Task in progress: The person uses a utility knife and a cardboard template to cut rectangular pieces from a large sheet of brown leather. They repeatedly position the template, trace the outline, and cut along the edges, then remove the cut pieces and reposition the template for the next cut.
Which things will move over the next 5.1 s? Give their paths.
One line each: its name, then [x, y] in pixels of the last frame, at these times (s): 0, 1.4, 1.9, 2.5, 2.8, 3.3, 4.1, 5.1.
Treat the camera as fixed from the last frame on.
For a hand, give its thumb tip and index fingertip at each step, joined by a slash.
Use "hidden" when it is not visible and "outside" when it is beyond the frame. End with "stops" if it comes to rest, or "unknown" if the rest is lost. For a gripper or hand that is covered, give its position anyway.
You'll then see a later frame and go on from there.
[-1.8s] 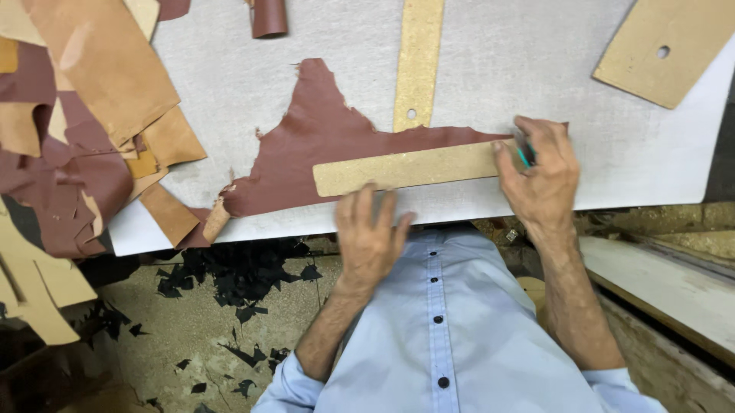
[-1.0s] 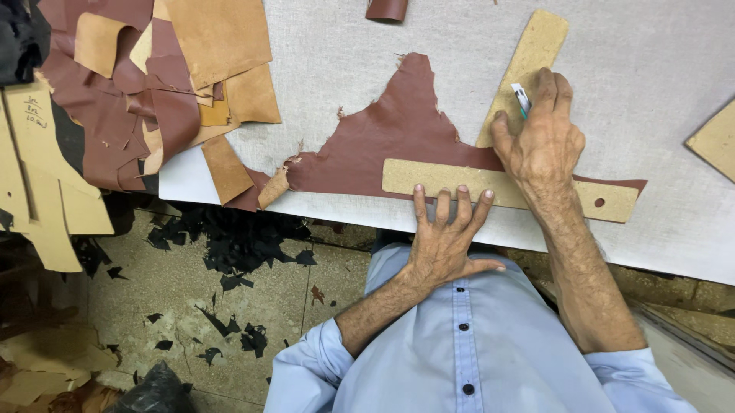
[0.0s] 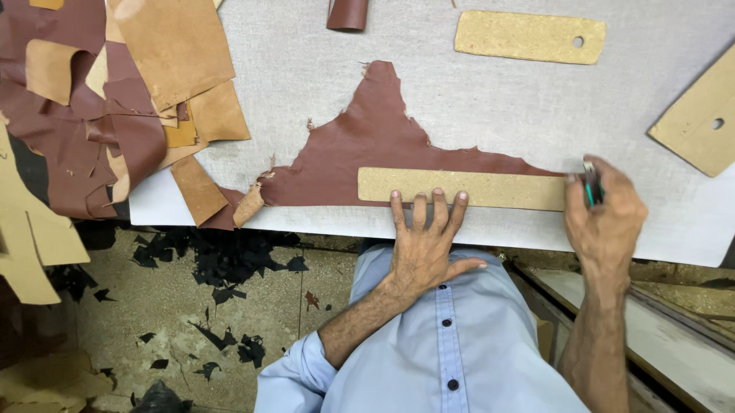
teal utility knife: [590, 186] [595, 193] [628, 249] [383, 169] [460, 190] [570, 214] [554, 262] [371, 226]
left hand: [487, 270]/[462, 196] [540, 273]/[568, 196] [535, 271]/[564, 199] [471, 282]/[455, 212] [466, 295]/[448, 221] [452, 291]/[440, 218] [410, 232]/[426, 193] [415, 201]/[475, 190]
right hand: [581, 173]/[590, 162] [592, 209]/[602, 194] [618, 254]/[632, 242] [407, 184]/[389, 164] [391, 200]/[379, 173] [496, 210]/[488, 189] [541, 252]/[551, 241] [371, 246]/[374, 228]

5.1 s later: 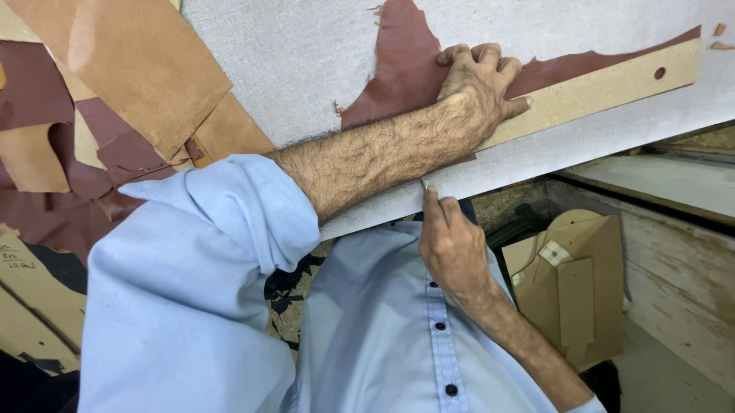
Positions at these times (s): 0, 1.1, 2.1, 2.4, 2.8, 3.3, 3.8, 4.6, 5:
teal utility knife: [426, 188] [605, 129] outside [670, 164] [607, 105] [551, 135] [516, 167] stops
long cardboard template: [557, 104] [546, 102] outside [369, 23] [369, 23] [369, 23] [379, 9] [360, 125] [368, 145]
rectangular brown leather strip: hidden hidden [623, 67] [579, 102] [441, 240] outside [29, 118] stops
left hand: [459, 144]/[523, 106] [445, 133]/[502, 101] [387, 150]/[352, 107] [497, 194]/[462, 123] [440, 233]/[445, 205] [22, 129]/outside [369, 172]/[329, 131] [352, 242]/[310, 216] [349, 258]/[316, 232]
right hand: [434, 209]/[431, 189] [614, 139]/[616, 125] outside [641, 155]/[649, 141] [565, 101]/[565, 103] [519, 125]/[525, 130] [496, 149]/[504, 143] [490, 157]/[496, 154] [493, 156]/[499, 151]

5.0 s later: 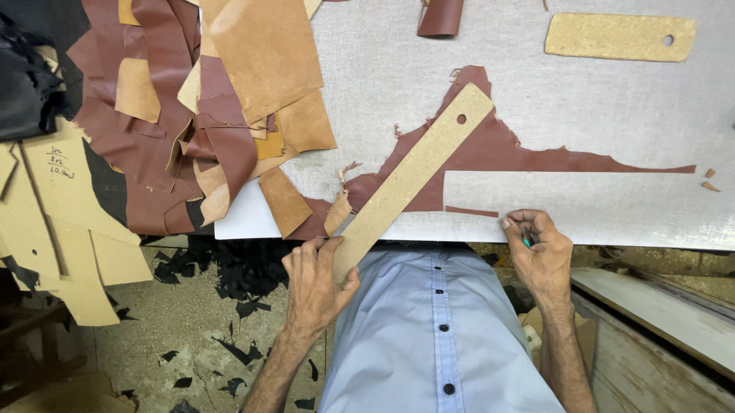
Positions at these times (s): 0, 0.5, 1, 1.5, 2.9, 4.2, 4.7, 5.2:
teal utility knife: [526, 240] [533, 233] [488, 182] [465, 169] [538, 138] [551, 86] [502, 213] [400, 194]
long cardboard template: [411, 174] [416, 171] [416, 182] [420, 174] [406, 180] [407, 184] [348, 146] [349, 151]
left hand: [354, 270]/[335, 236] [390, 223]/[403, 200] [427, 178]/[456, 131] [420, 185]/[453, 128] [427, 199]/[426, 155] [445, 228]/[407, 190] [360, 207]/[321, 186] [382, 197]/[355, 183]
right hand: [506, 223]/[513, 220] [519, 229]/[526, 208] [441, 217]/[421, 208] [438, 208]/[428, 204] [512, 133]/[509, 123] [552, 90]/[549, 82] [487, 210]/[487, 195] [411, 210]/[402, 189]

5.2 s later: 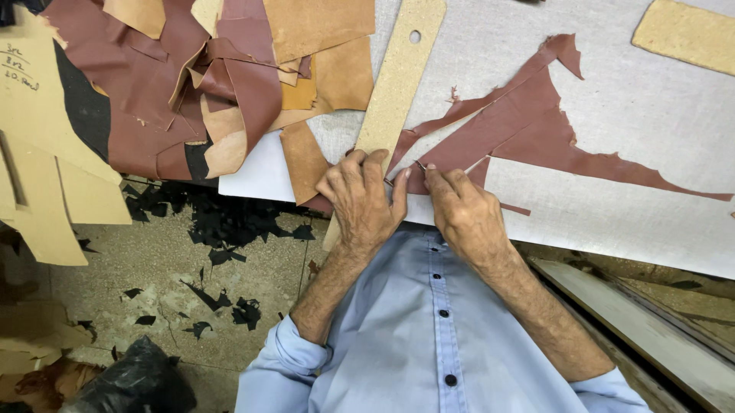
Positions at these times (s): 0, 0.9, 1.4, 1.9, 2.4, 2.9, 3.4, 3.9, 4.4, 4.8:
teal utility knife: [427, 171] [497, 239] [513, 228] [523, 219] [512, 224] [478, 247] outside [654, 173] [534, 237] [558, 282]
long cardboard template: [385, 115] [380, 124] [381, 124] [381, 124] [382, 115] [456, 165] outside outside stops
peaked brown leather piece: [546, 140] [546, 140] [546, 140] [546, 140] [546, 140] [546, 140] [546, 140] [546, 140] [536, 161] [533, 222]
rectangular brown leather strip: [477, 135] [477, 133] [458, 172] outside outside stops
long ragged leather offcut: [454, 114] [454, 114] [454, 114] [454, 114] [454, 114] [454, 114] [436, 108] [497, 160] [512, 256] hidden
left hand: [405, 171]/[380, 151] [414, 172]/[397, 153] [439, 202]/[431, 196] [247, 47]/outside [385, 193]/[354, 147] [430, 193]/[432, 174] [428, 138]/[426, 113] [472, 193]/[432, 160] [488, 263]/[498, 255] outside
right hand: [435, 191]/[431, 167] [485, 230]/[490, 212] [494, 208]/[516, 195] [506, 197]/[518, 187] [498, 204]/[510, 194] [464, 233]/[473, 205] outside [621, 167]/[658, 146] [522, 242]/[516, 240] [544, 272]/[558, 259]

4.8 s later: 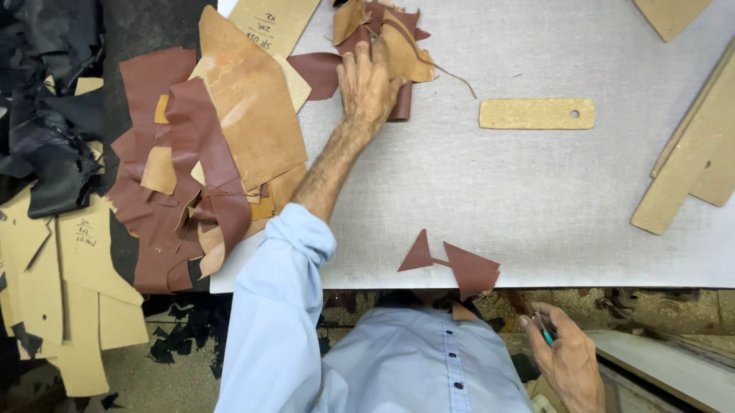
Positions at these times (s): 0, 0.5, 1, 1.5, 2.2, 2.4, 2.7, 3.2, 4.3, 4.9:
teal utility knife: [544, 333] [620, 234] outside [693, 269] [525, 198] [531, 210] [534, 221] [625, 227] [566, 229] [567, 238]
curved brown leather piece with tail: [399, 94] [518, 223] [612, 192] [591, 213] [461, 151] [448, 153] [450, 155] [483, 220] [467, 187] [483, 188]
left hand: [399, 76]/[382, 42] [553, 189]/[532, 197] [466, 226]/[459, 206] [446, 208]/[448, 200] [343, 120]/[348, 106] [349, 156]/[346, 131] [397, 164]/[374, 150] [354, 175]/[347, 192] [514, 275]/[497, 202] [464, 214]/[432, 158]
right hand: [526, 325]/[537, 310] [574, 225]/[620, 190] [722, 192]/[709, 208] [670, 248]/[670, 248] [499, 203]/[526, 184] [504, 209]/[522, 208] [508, 215]/[517, 212] [585, 198]/[579, 186] [551, 219]/[561, 205] [536, 232]/[566, 205]

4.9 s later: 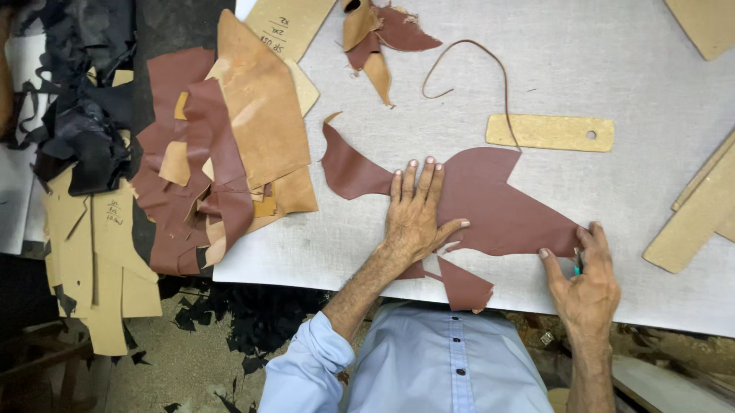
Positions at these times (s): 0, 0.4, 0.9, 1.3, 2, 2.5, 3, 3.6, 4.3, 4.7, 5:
teal utility knife: [577, 265] [578, 269] [479, 310] [493, 360] [464, 346] [617, 324] [679, 238] [546, 254] [550, 272] [554, 273] [556, 277]
long cardboard template: [698, 212] [698, 212] [698, 212] [698, 212] [698, 212] [698, 212] outside [456, 215] [471, 192] [475, 184] [475, 182]
left hand: [470, 229]/[442, 169] [453, 299]/[437, 240] [432, 289]/[426, 264] [424, 284]/[418, 265] [403, 287]/[403, 282] [478, 334]/[478, 312] [580, 342]/[563, 280] [432, 251]/[439, 239] [430, 201]/[441, 176] [433, 197]/[444, 174] [435, 197]/[445, 175]
right hand: [544, 255]/[580, 230] [546, 257]/[584, 233] [458, 310]/[470, 302] [461, 332]/[462, 325] [455, 341]/[449, 339] [604, 315]/[607, 303] [633, 239]/[685, 236] [531, 256]/[530, 246] [544, 266]/[558, 255] [545, 262]/[561, 256] [546, 267]/[565, 260]

